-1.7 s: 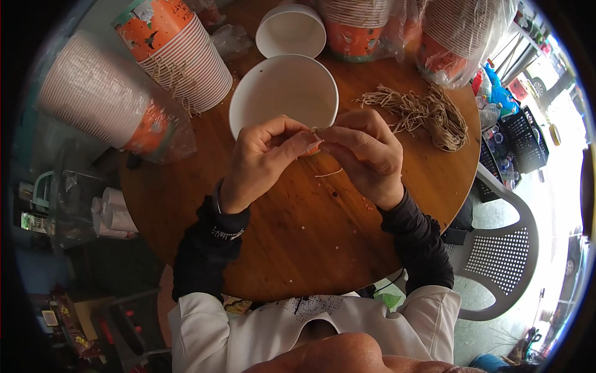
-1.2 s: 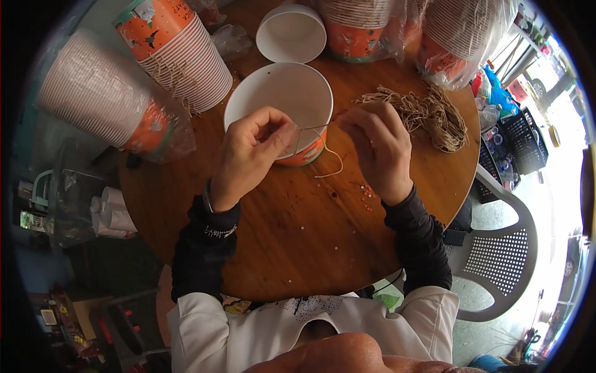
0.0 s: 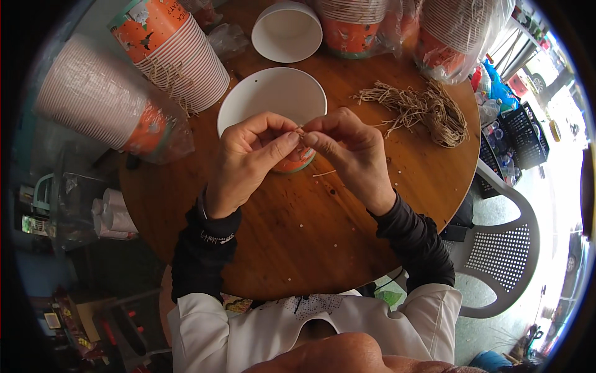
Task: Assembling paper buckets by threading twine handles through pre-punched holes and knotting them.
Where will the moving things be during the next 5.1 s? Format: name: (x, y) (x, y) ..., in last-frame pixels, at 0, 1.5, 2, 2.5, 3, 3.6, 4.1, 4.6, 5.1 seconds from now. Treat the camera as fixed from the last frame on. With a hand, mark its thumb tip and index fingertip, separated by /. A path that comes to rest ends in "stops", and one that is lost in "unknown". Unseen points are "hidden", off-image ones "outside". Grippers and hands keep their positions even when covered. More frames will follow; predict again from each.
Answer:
orange paper bucket with white interior: (275, 114) (276, 114) (275, 117) (275, 119) (273, 118) (274, 119) (283, 112) (278, 123) (284, 132)
piece of tan twine: (304, 139) (301, 147) (308, 142) (303, 134) (315, 143) (321, 135) (330, 121) (300, 116) (337, 131)
left hand: (296, 134)/(301, 131) (290, 137)/(299, 142) (296, 142)/(299, 137) (277, 136)/(277, 131) (308, 147)/(306, 130) (289, 150)/(286, 151) (282, 150)/(284, 146) (225, 119)/(235, 113) (325, 129)/(331, 126)
right hand: (311, 134)/(311, 128) (310, 147)/(311, 135) (321, 137)/(325, 127) (329, 125)/(327, 131) (329, 130)/(329, 129) (385, 106)/(386, 95) (408, 90)/(410, 82) (404, 90)/(396, 85) (394, 111)/(381, 111)

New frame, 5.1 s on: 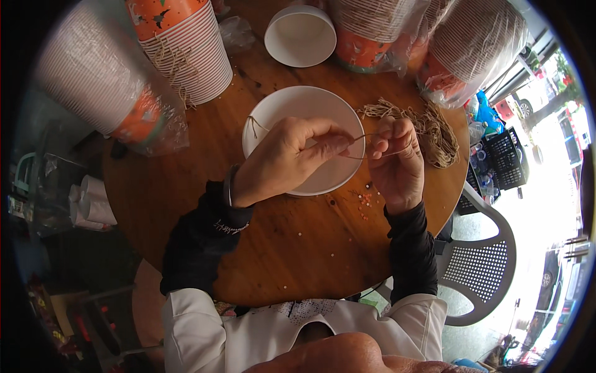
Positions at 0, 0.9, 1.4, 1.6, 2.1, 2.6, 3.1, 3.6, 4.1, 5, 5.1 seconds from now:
orange paper bucket with white interior: (304, 140) (307, 162) (304, 162) (305, 162) (303, 155) (328, 125) (301, 115) (304, 118) (306, 117) (322, 126) (318, 124)
piece of tan twine: (357, 146) (347, 151) (347, 158) (347, 155) (357, 149) (358, 104) (342, 84) (344, 88) (333, 94) (330, 134) (323, 126)
left hand: (348, 144)/(350, 141) (337, 137)/(326, 138) (345, 147)/(333, 147) (339, 149)/(332, 145) (360, 195)/(344, 167) (290, 162)/(301, 144) (307, 134)/(313, 116) (311, 137)/(316, 113) (321, 145)/(328, 125) (321, 164)/(312, 158) (318, 146)/(317, 142)
right hand: (412, 136)/(401, 134) (355, 150)/(357, 146) (355, 155)/(356, 151) (354, 156)/(359, 149) (399, 118)/(395, 118) (429, 104)/(424, 102) (364, 130)/(364, 127) (340, 141)/(345, 139) (335, 142)/(342, 138) (344, 147)/(347, 138) (338, 152)/(340, 144)

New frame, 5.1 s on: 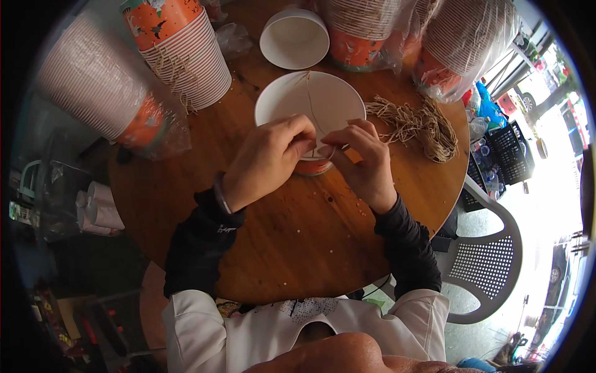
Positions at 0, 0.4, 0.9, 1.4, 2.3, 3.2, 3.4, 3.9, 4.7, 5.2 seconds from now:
orange paper bucket with white interior: (310, 121) (313, 119) (308, 120) (318, 127) (317, 122) (318, 125) (318, 125) (322, 125) (321, 126) (330, 132)
piece of tan twine: (315, 123) (320, 136) (316, 131) (327, 133) (329, 136) (331, 124) (335, 124) (332, 127) (327, 129) (337, 134)
left hand: (311, 143)/(310, 139) (318, 126)/(314, 120) (314, 140)/(312, 137) (325, 150)/(327, 145) (315, 152)/(315, 144) (333, 154)/(336, 122) (328, 143)/(332, 121) (322, 138)/(323, 126) (321, 139)/(329, 145) (328, 146)/(331, 140)
right hand: (331, 148)/(333, 140) (329, 147)/(329, 140) (325, 152)/(337, 128) (334, 161)/(338, 137) (347, 137)/(347, 130) (333, 147)/(341, 142) (340, 142)/(345, 133) (334, 145)/(341, 139) (338, 146)/(340, 138) (345, 142)/(352, 137)

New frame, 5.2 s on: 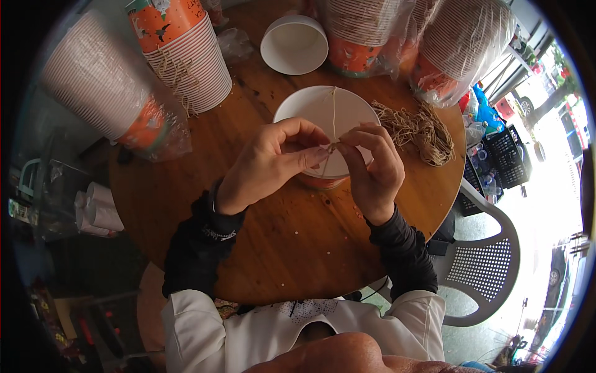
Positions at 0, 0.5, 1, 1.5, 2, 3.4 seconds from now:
orange paper bucket with white interior: (326, 136) (327, 137) (308, 145) (317, 142) (320, 149) outside
piece of tan twine: (333, 138) (323, 140) (314, 146) (332, 137) (345, 141) hidden
left hand: (324, 149)/(327, 144) (303, 154)/(303, 152) (296, 143)/(297, 142) (300, 157)/(300, 144) (306, 168)/(299, 166) (139, 12)/(141, 13)
right hand: (341, 146)/(347, 140) (336, 148)/(341, 139) (329, 158)/(332, 150) (331, 158)/(335, 152) (376, 134)/(375, 126) (353, 137)/(348, 123)

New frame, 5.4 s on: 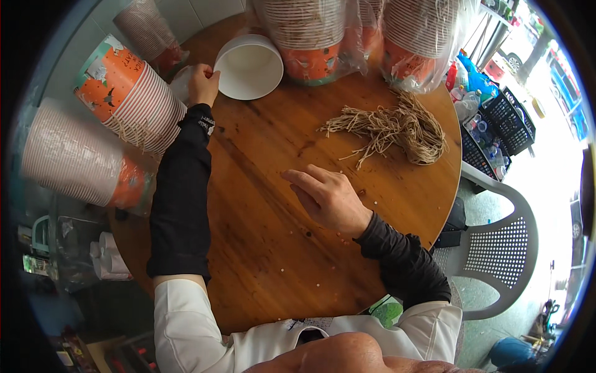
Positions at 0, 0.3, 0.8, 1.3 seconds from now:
orange paper bucket with white interior: (249, 69) (248, 75) (254, 76) (239, 82)
left hand: (219, 70)/(210, 70) (217, 75)/(211, 76) (226, 84)/(221, 68) (204, 107)/(194, 84)
right hand: (298, 186)/(289, 174) (338, 146)/(334, 135) (355, 153)/(357, 149) (359, 138)/(360, 136)

